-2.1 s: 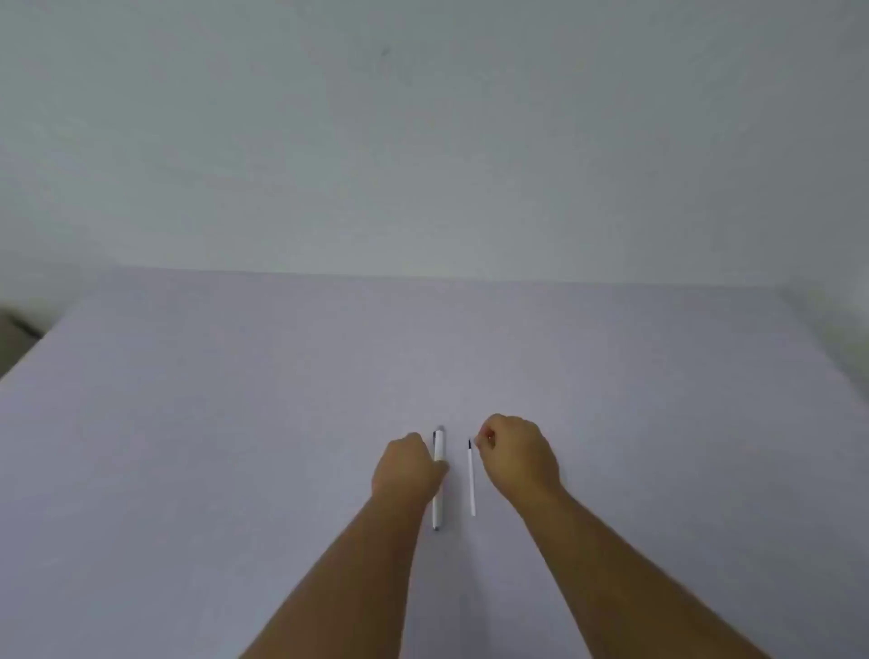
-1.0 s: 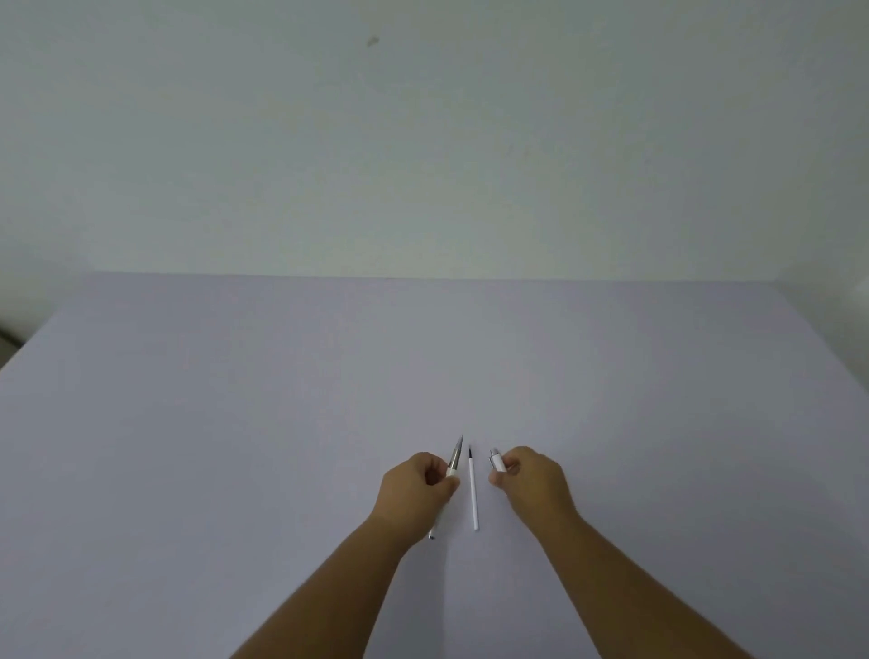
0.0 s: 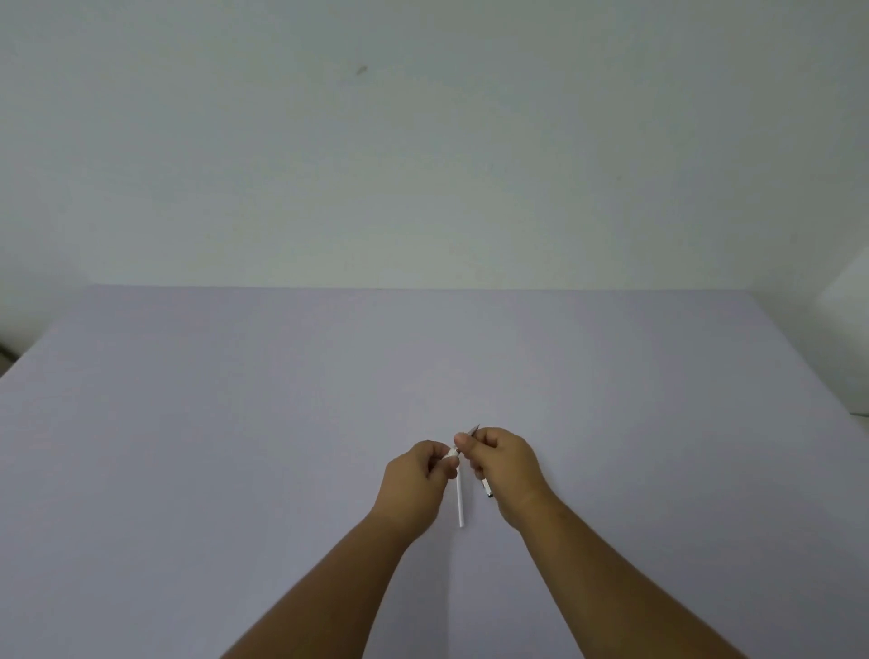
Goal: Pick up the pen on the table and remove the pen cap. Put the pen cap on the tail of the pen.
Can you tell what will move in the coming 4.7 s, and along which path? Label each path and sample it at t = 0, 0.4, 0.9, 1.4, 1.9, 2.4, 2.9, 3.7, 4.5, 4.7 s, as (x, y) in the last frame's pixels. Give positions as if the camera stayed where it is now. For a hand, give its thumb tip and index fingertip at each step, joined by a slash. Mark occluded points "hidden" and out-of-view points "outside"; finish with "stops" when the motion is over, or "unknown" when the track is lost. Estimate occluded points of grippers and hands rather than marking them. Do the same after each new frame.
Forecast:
silver pen tip section: (468, 438) (468, 446) (480, 443) (474, 452) (479, 452) (480, 451) (485, 447) (492, 426) (501, 467) (501, 467)
clear refill with dark ink and yellow band: hidden hidden hidden hidden hidden hidden hidden (503, 497) (483, 426) (484, 425)
left hand: (448, 451)/(452, 458) (454, 453)/(466, 466) (459, 453)/(462, 470) (459, 455)/(460, 474) (459, 458)/(459, 474) (460, 458)/(462, 473) (460, 457)/(461, 470) (460, 450)/(476, 449) (446, 458)/(460, 457) (448, 457)/(462, 456)
right hand: (457, 433)/(462, 456) (464, 432)/(458, 448) (466, 445)/(465, 441) (466, 437)/(470, 452) (473, 445)/(471, 439) (472, 441)/(474, 452) (472, 446)/(469, 440) (491, 425)/(490, 409) (508, 469)/(506, 470) (509, 468)/(507, 466)

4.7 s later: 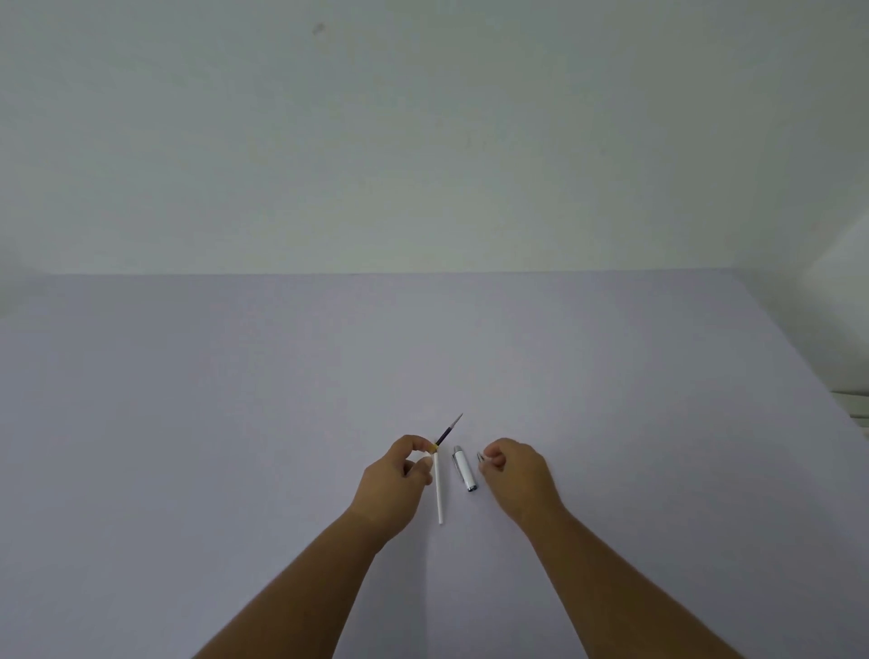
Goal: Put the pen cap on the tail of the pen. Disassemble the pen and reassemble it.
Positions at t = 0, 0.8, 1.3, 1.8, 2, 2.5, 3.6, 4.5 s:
white pen barrel: (420, 462) (418, 464) (410, 465) (391, 463) (392, 472) (411, 476) (412, 474) (423, 474)
silver pen tip section: (481, 459) (474, 468) (474, 468) (474, 468) (474, 468) hidden (473, 463) (469, 417)
white ink refill: (439, 485) (439, 485) (439, 485) (434, 458) (429, 481) (450, 436) (426, 448) (438, 453)
clear refill with dark ink and yellow band: (440, 442) (495, 456) (487, 462) (494, 478) stops
left hand: (424, 453)/(438, 452) (419, 467)/(430, 460) (414, 462)/(426, 452) (396, 461)/(400, 447) (395, 470)/(400, 458) (414, 477)/(420, 468) (419, 468)/(425, 448) (429, 470)/(439, 452)
right hand: (489, 460)/(487, 458) (497, 455)/(501, 462) (493, 456)/(499, 461) (441, 482)/(435, 472) (444, 487)/(439, 483) (447, 442)/(444, 439) (483, 454)/(487, 466) (474, 414)/(469, 415)

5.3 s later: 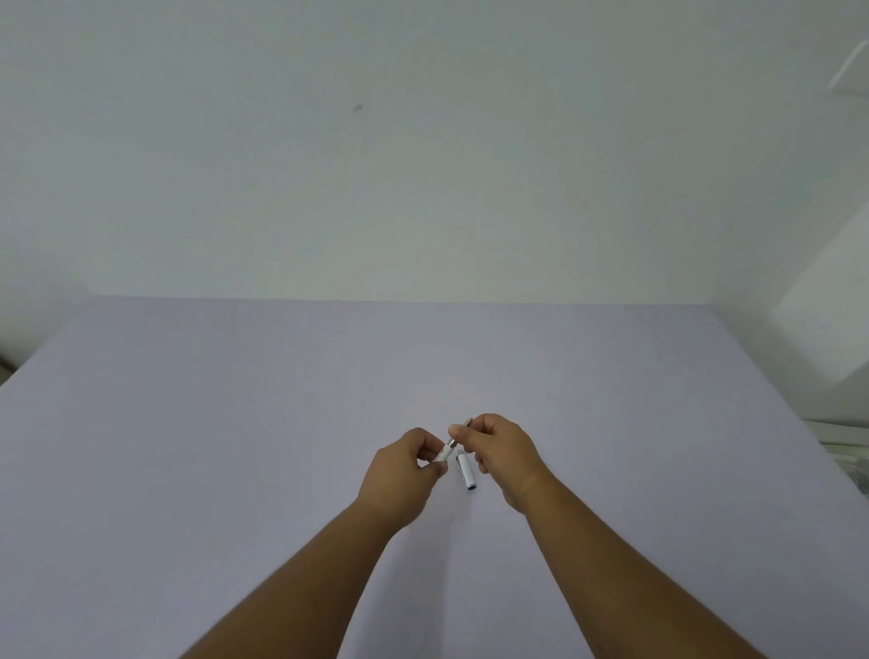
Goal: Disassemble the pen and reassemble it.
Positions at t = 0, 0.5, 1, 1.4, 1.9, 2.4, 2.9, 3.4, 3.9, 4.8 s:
white pen barrel: (441, 457) (443, 452) (443, 448) (445, 448) (446, 445) (451, 448) (453, 451) (452, 452) (453, 451) (423, 467)
silver pen tip section: (462, 432) (461, 432) (462, 428) (465, 428) (467, 425) (471, 429) (473, 432) (473, 432) (472, 434) (428, 418)
left hand: (443, 458)/(442, 453) (444, 453)/(445, 449) (444, 448)/(444, 443) (446, 449)/(447, 444) (447, 448)/(447, 441) (454, 451)/(452, 444) (455, 455)/(453, 448) (454, 455)/(452, 449) (455, 455)/(451, 449) (426, 450)/(437, 448)
right hand: (450, 425)/(459, 439) (453, 416)/(454, 435) (454, 410)/(454, 427) (457, 414)/(459, 428) (458, 416)/(456, 422) (454, 412)/(470, 437) (460, 419)/(472, 441) (463, 417)/(462, 429) (460, 421)/(461, 433) (460, 449)/(465, 449)

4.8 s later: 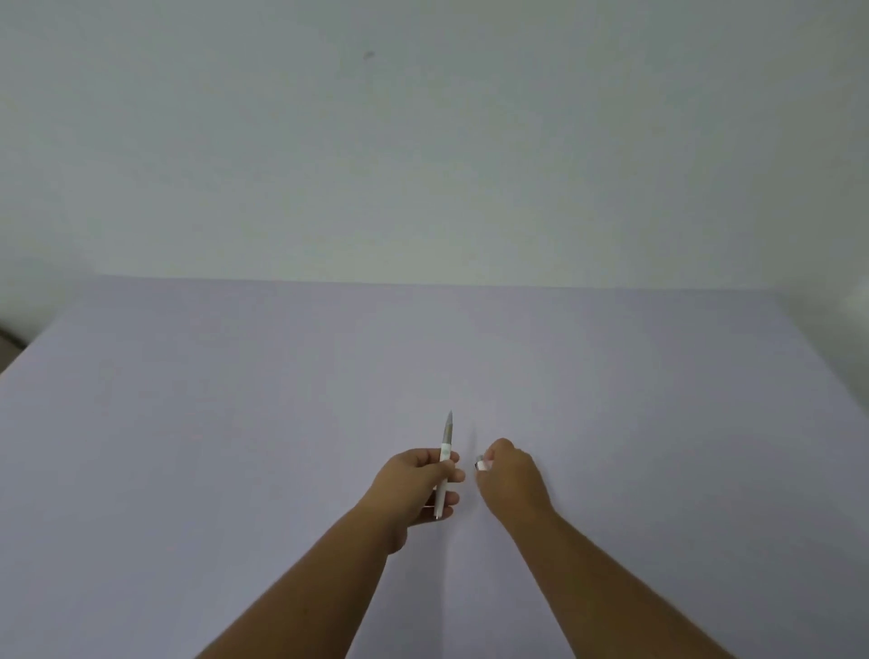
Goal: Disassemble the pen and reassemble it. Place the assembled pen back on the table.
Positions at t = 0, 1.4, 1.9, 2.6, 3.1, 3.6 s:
white pen barrel: (443, 482) (470, 502) (462, 496) stops
white pen cap with clip: (483, 465) (486, 428) (465, 446) stops
clear refill with dark ink and yellow band: (529, 505) (529, 505) (520, 484) (499, 482) stops
left hand: (446, 463)/(458, 461) (479, 479)/(491, 482) (468, 483)/(463, 478) (467, 484)/(457, 480) stops
right hand: (483, 457)/(489, 455) (478, 421)/(474, 431) (533, 489)/(530, 483) (507, 487)/(505, 480) (505, 493)/(503, 489) (499, 497)/(503, 491)

